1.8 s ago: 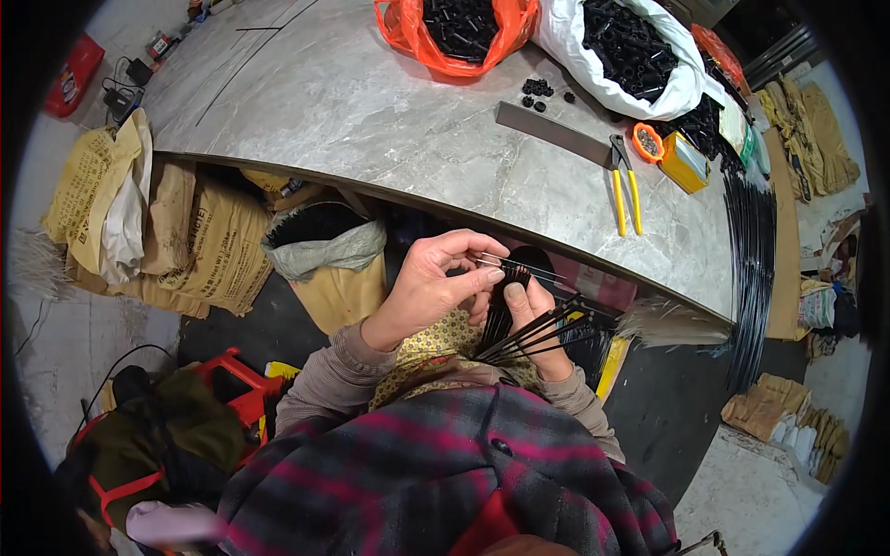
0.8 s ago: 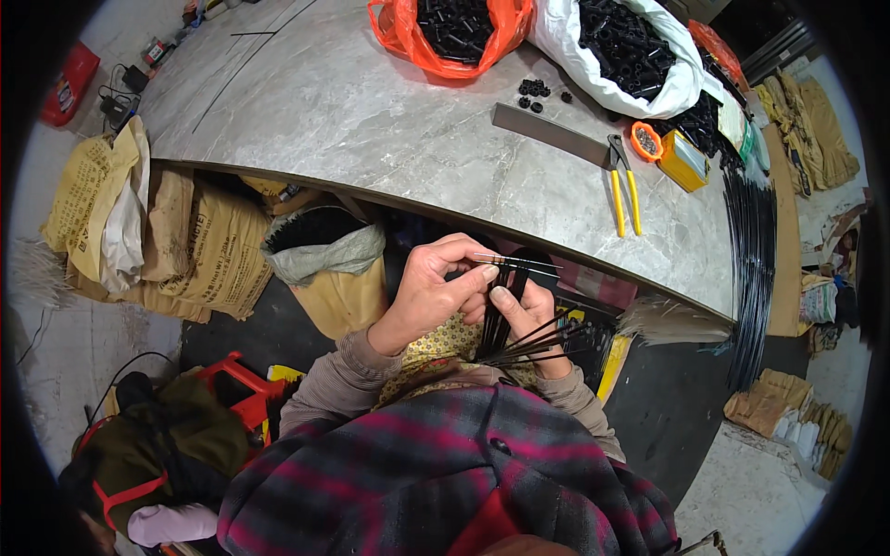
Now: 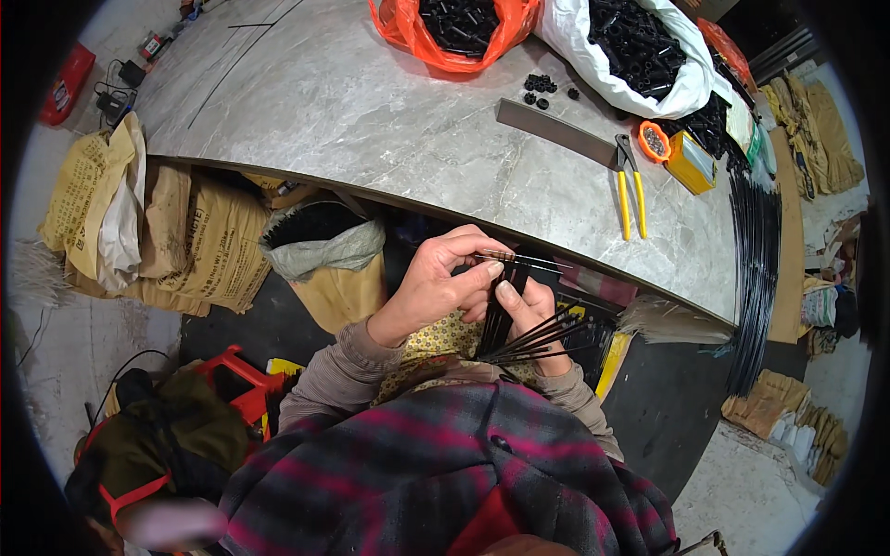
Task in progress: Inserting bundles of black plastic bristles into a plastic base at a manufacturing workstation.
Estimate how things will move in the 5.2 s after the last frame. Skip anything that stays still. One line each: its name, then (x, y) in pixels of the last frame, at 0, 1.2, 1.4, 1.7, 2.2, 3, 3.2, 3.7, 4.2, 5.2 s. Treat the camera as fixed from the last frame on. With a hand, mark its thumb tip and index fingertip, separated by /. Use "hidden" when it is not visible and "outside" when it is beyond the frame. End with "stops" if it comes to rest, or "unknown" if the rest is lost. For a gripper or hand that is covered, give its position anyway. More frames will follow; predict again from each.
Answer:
bundle of thin black rods: (509, 320) (505, 314) (505, 314) (505, 317) (509, 310) (512, 302) (514, 297) (521, 290) (513, 302) (509, 324)
thin metal wire: (520, 260) (516, 253) (516, 254) (517, 254) (520, 246) (512, 240) (509, 237) (512, 232) (505, 234) (512, 243)
short black plastic hub: hidden hidden hidden hidden hidden hidden hidden hidden (463, 77) (457, 215)
left hand: (496, 269)/(508, 262) (491, 262)/(498, 257) (491, 263)/(500, 258) (490, 265)/(499, 260) (490, 259)/(494, 253) (477, 223)/(490, 208) (465, 127)/(471, 129) (469, 34)/(463, 36) (460, 78)/(454, 68) (456, 223)/(471, 203)
right hand: (501, 283)/(477, 275) (505, 275)/(499, 256) (502, 274)/(502, 264) (493, 284)/(489, 260) (498, 271)/(495, 261) (504, 263)/(492, 262) (506, 259)/(494, 263) (503, 256)/(498, 256) (503, 257)/(493, 261) (496, 269)/(487, 266)

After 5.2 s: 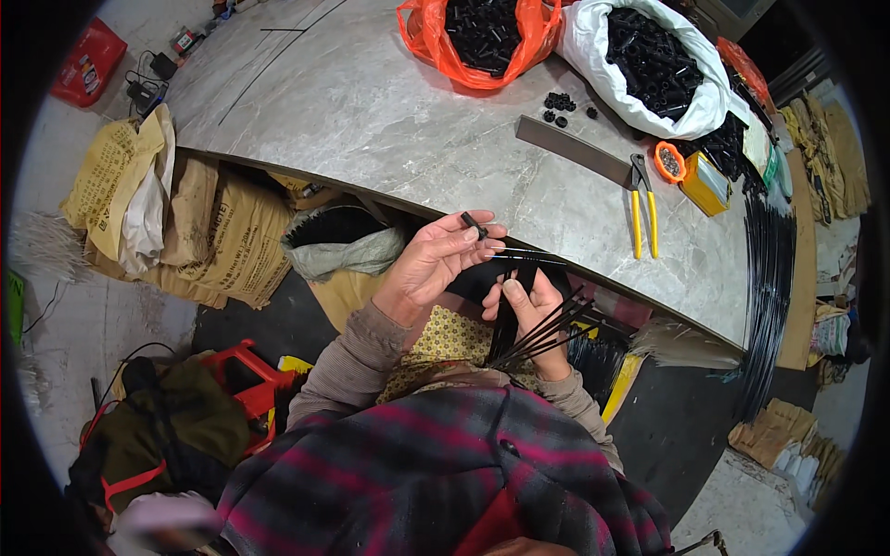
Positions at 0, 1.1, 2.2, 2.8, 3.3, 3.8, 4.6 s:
thin metal wire: (526, 256) (516, 250) (512, 246) stops
short black plastic hub: (474, 225) (487, 232) stops
left hand: (472, 233)/(488, 215) (479, 234)/(494, 233) (486, 236)/(501, 236) (489, 234)/(499, 238) (488, 233)/(500, 233) (489, 236)/(502, 235) (491, 253)/(499, 232)
right hand: (509, 279)/(500, 276) (507, 274)/(497, 269) (502, 272)/(490, 262) (505, 270)/(494, 257) (505, 271)/(494, 262) stops

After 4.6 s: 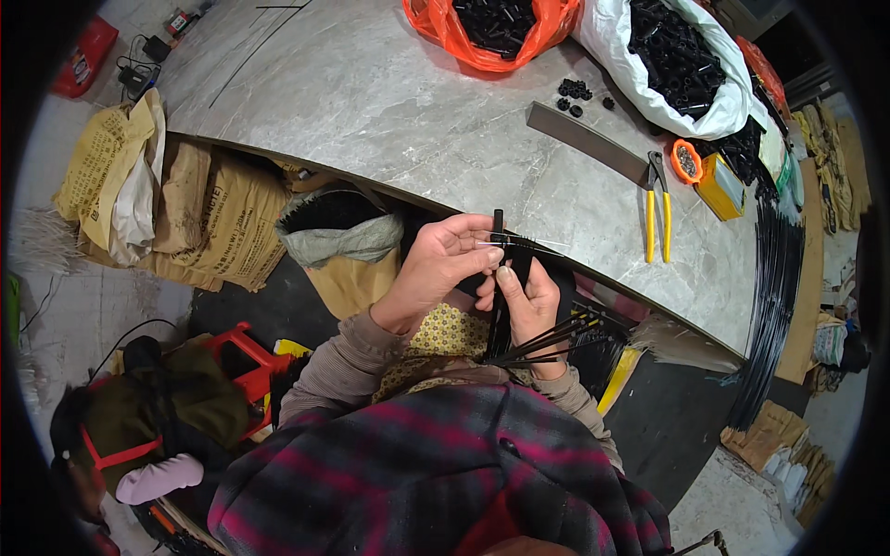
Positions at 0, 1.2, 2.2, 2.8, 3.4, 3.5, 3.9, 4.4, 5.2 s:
bundle of thin black rods: (509, 322) (498, 309) (477, 312) (479, 340) (489, 338) stops
thin metal wire: (515, 243) (521, 257) (491, 259) (483, 261) (494, 259) stops
short black plastic hub: (498, 227) (496, 244) (463, 245) (457, 257) (469, 255) stops
left hand: (495, 252)/(504, 229) (488, 262)/(497, 238) (461, 266)/(466, 236) (452, 278)/(461, 249) (462, 276)/(471, 246) (463, 277)/(472, 247) (464, 274)/(468, 243) (466, 279)/(473, 251) (466, 271)/(473, 244)
right hand: (502, 268)/(492, 261) (496, 280)/(495, 263) (480, 284)/(485, 275) (476, 291)/(472, 284) (481, 289)/(474, 279) (483, 290)/(475, 283) (482, 283)/(487, 279) (489, 289)/(481, 283) (486, 283)/(486, 275)

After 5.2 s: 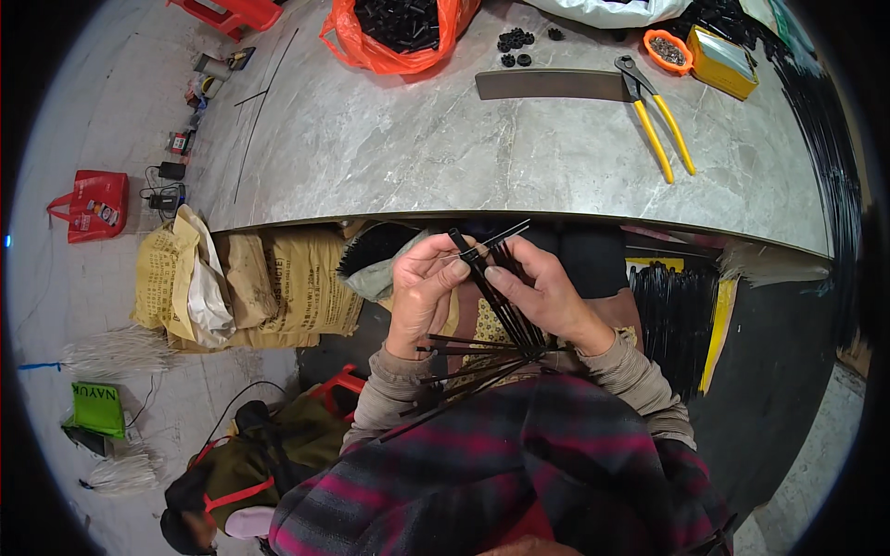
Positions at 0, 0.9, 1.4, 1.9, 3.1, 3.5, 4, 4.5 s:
thin metal wire: (492, 240) (496, 237) (497, 236) (498, 233) (503, 225) (504, 228) (505, 232) (510, 232)
short black plastic hub: (463, 246) (468, 241) (474, 239) (468, 237) (481, 227) (479, 231) stops
left hand: (465, 267)/(465, 238) (466, 263)/(465, 237) (473, 261)/(474, 234) (466, 259)/(468, 227) (474, 248)/(481, 222) (473, 252)/(481, 222) (475, 255)/(482, 237) (479, 251)/(485, 238)
right hand: (491, 271)/(490, 263) (486, 272)/(490, 254) (489, 269)/(487, 251) (494, 262)/(493, 256) (500, 256)/(500, 242) (513, 249)/(505, 244) (514, 259)/(507, 250) (510, 270)/(507, 254)

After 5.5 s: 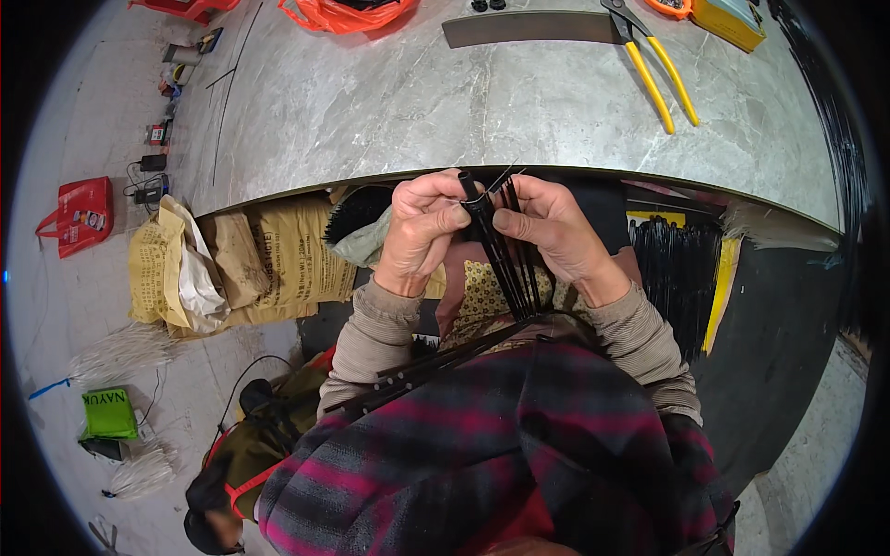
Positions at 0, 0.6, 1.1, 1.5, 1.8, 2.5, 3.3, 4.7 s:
bundle of thin black rods: (515, 272) (523, 273) (526, 242) (510, 252) (493, 253) (502, 242) (487, 259) (470, 265)
thin metal wire: (494, 185) (506, 185) (544, 178) (533, 179) (511, 191) (518, 175) (499, 183) (474, 203)
short black plastic hub: (470, 189) (487, 181) (509, 160) (496, 162) (471, 165) (479, 160) (466, 174) (442, 199)
left hand: (462, 216)/(468, 192) (482, 204)/(493, 182) (489, 186)/(489, 174) (456, 240)/(444, 156) (487, 180)/(468, 160) (488, 162)/(487, 158) (468, 209)/(443, 166) (453, 227)/(444, 200)
right hand: (494, 221)/(483, 205) (512, 213)/(495, 200) (527, 206)/(530, 198) (512, 208)/(518, 202) (494, 216)/(503, 209) (503, 203)/(506, 176) (487, 212)/(487, 181) (476, 232)/(477, 222)

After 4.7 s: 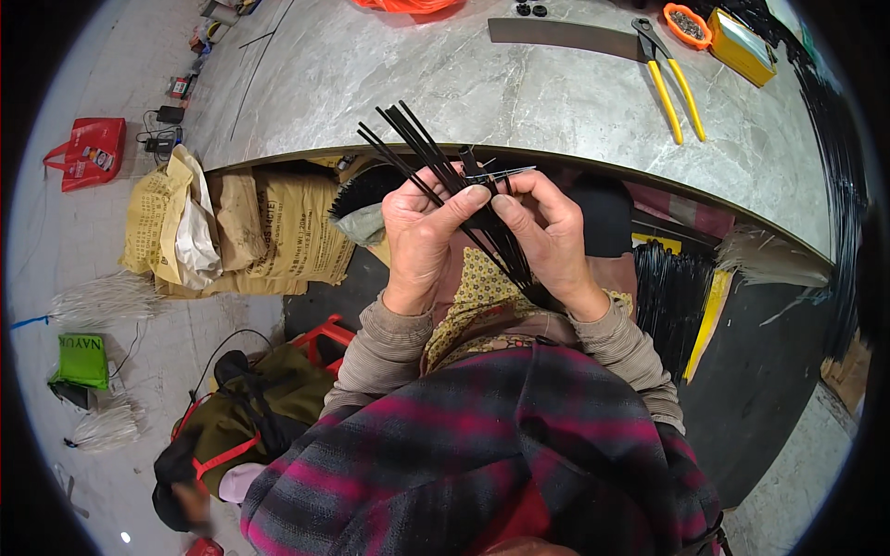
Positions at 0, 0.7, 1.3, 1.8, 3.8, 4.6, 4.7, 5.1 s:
bundle of thin black rods: (487, 231) (491, 230) (493, 233) (503, 228) (606, 246) (622, 231) (620, 232) (618, 237)
thin metal wire: (499, 174) (503, 179) (504, 177) (517, 173) (607, 225) (616, 208) stops
short black plastic hub: (470, 165) (472, 170) (479, 174) (496, 171) (609, 213) (619, 197) stops
left hand: (478, 191)/(472, 167) (479, 196)/(471, 170) (485, 205)/(477, 175) (499, 204)/(495, 169) (569, 80)/(574, 83) outside outside outside
right hand: (497, 201)/(498, 194) (494, 207)/(500, 199) (498, 208)/(502, 201) (512, 201)/(516, 194) (616, 211)/(592, 219) (630, 190)/(603, 211) (630, 187)/(603, 209) (627, 201)/(598, 206)

